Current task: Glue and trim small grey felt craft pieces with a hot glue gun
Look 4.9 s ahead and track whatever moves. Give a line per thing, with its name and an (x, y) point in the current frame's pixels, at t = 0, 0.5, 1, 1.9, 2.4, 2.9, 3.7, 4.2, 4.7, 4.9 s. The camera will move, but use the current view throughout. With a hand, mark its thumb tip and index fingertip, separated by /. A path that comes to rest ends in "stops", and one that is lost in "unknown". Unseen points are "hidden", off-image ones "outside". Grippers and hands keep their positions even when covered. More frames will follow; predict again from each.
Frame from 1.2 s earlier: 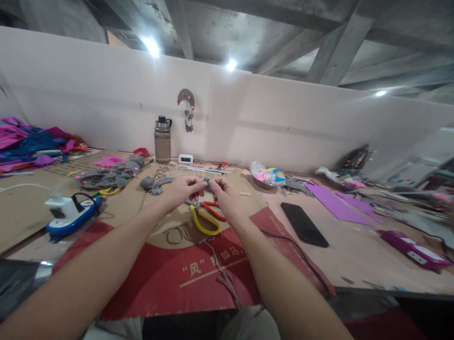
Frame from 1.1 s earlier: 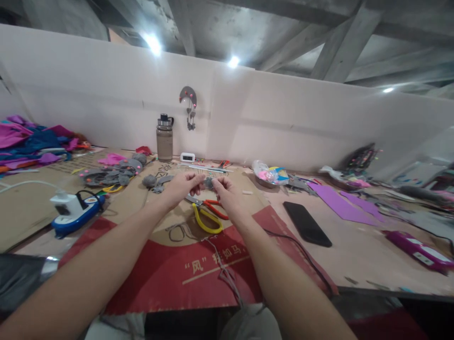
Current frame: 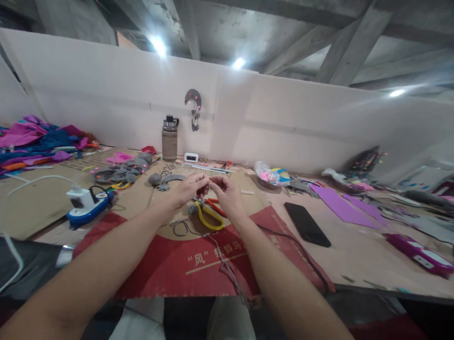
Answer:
scissors with yellow and red handles: (209, 212) (209, 212) (209, 212) (209, 212) (209, 212) (209, 212) (202, 211) (205, 206) (242, 194) (255, 190)
left hand: (210, 180)/(208, 187) (210, 182)/(206, 190) (212, 186)/(208, 193) (211, 186)/(209, 192) (208, 193)/(208, 196) (204, 178)/(204, 178) (199, 185)/(192, 192) (197, 209)/(189, 209) (194, 213)/(194, 208) (193, 213)/(193, 208)
right hand: (211, 182)/(209, 180) (213, 183)/(211, 184) (215, 185)/(210, 187) (216, 180)/(211, 182) (209, 188)/(206, 190) unknown

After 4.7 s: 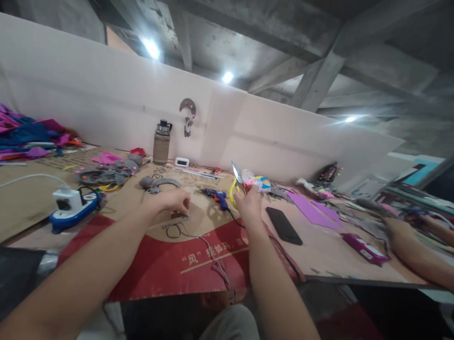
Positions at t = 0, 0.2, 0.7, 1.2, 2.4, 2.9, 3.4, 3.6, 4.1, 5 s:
scissors with yellow and red handles: (232, 199) (243, 196) (246, 209) stops
grey yarn strand: (180, 230) (181, 230) (179, 232) (172, 227) (178, 195) (160, 216) (129, 214) (126, 217) (128, 219) (149, 247)
left hand: (187, 216)/(187, 211) (186, 216)/(187, 211) (185, 212)/(185, 209) (192, 190)/(192, 186) (172, 152)/(172, 167) (173, 149)/(175, 166) (122, 132)/(127, 147) (124, 131)/(130, 146) (124, 131)/(131, 144) (139, 136)/(145, 141)

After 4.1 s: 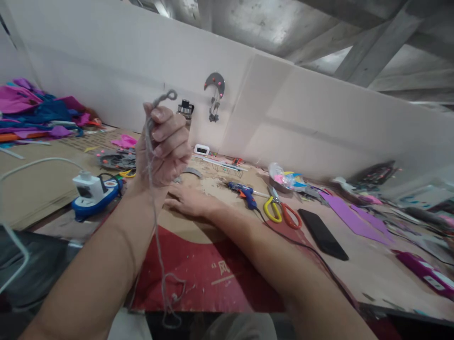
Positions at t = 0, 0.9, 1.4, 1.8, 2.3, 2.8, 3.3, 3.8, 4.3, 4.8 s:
small grey and teal felt piece: hidden hidden hidden hidden hidden hidden (213, 163) (204, 166) hidden hidden
grey yarn strand: (155, 222) (177, 252) (156, 232) (166, 176) (172, 193) (175, 185) (202, 184) (226, 195) (257, 208) (231, 197)
left hand: (147, 101)/(159, 120) (165, 111)/(174, 118) (154, 104)/(165, 114) (165, 110)/(176, 115) (168, 116)/(176, 118) (192, 126)/(194, 134) (222, 155)/(218, 157) (214, 151)/(216, 157) (220, 175)/(220, 175) (240, 178)/(235, 185)
right hand: (167, 204)/(160, 189) (215, 233)/(202, 215) (158, 206)/(153, 201) (159, 188)/(160, 174) (215, 190)/(210, 192) (218, 250)/(191, 249) (215, 177)/(217, 165) (250, 165)/(239, 167) (328, 156)/(306, 155) (236, 176)/(232, 186)

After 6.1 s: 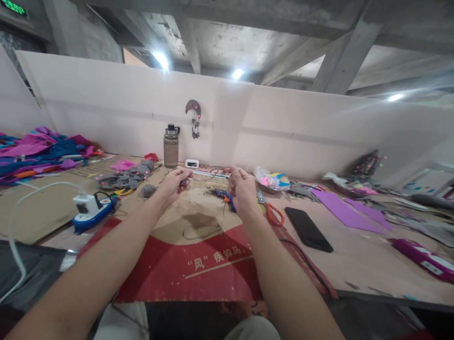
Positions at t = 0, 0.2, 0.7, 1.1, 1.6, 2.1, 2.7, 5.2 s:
small grey and teal felt piece: (184, 183) (177, 179) hidden hidden hidden hidden hidden (188, 205)
grey yarn strand: (206, 231) (204, 229) (206, 228) (196, 230) (191, 212) (188, 230) (196, 233) (211, 229)
left hand: (192, 171)/(190, 175) (180, 168)/(179, 170) (155, 160)/(153, 161) (165, 157)/(166, 158) (191, 166)/(193, 165) (169, 159)/(170, 158) (165, 158)/(165, 159) (207, 184)/(208, 191)
right hand: (233, 167)/(227, 171) (245, 164)/(237, 168) (261, 161)/(252, 169) (214, 183)/(208, 198) (185, 203)/(182, 201) (184, 207)/(179, 206) (184, 210)/(183, 219) (223, 176)/(219, 182)

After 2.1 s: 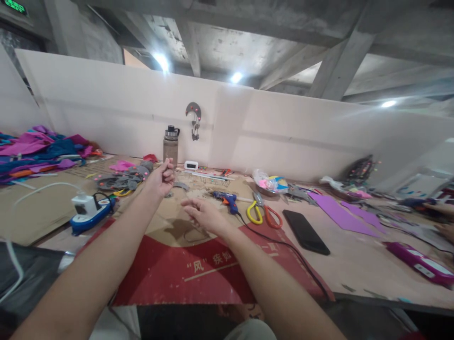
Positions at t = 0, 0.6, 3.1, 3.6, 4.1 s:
grey yarn strand: (188, 232) (195, 236) (210, 231) (207, 233) (210, 229)
left hand: (170, 160)/(171, 160) (165, 160)/(165, 161) (208, 186)/(208, 193) (202, 204)/(200, 209) (209, 199)/(207, 214)
right hand: (184, 209)/(179, 208) (185, 212)/(183, 221) (224, 179)/(219, 185) (295, 173)/(287, 172) unknown

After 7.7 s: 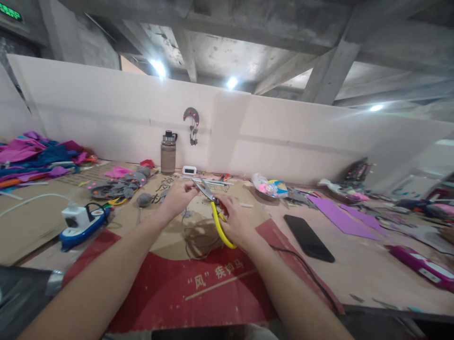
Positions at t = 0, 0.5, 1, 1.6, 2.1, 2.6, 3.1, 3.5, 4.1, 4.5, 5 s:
scissors with yellow and red handles: (216, 210) (217, 210) (217, 209) (217, 208) (257, 205) (267, 220) stops
small grey and teal felt piece: (187, 214) (186, 214) (186, 214) (188, 214) (186, 214) (183, 215) (184, 215) (185, 214) (191, 207) (203, 198) (206, 202)
left hand: (200, 189)/(206, 191) (201, 190)/(207, 191) (201, 188)/(205, 192) (200, 187)/(202, 193) (201, 188)/(202, 191) (199, 183)/(205, 178) (205, 187)/(207, 173) (201, 191)/(202, 187) (192, 205)/(194, 206) (204, 197)/(204, 194) (210, 200)/(209, 199)
right hand: (219, 216)/(212, 197) (219, 217)/(212, 197) (219, 216)/(213, 197) (218, 214)/(212, 197) (259, 207)/(262, 204) (255, 203)/(256, 201) (209, 189)/(202, 191) (223, 183)/(222, 188) (214, 203)/(210, 196) (212, 198)/(210, 200) (211, 199)/(211, 199)

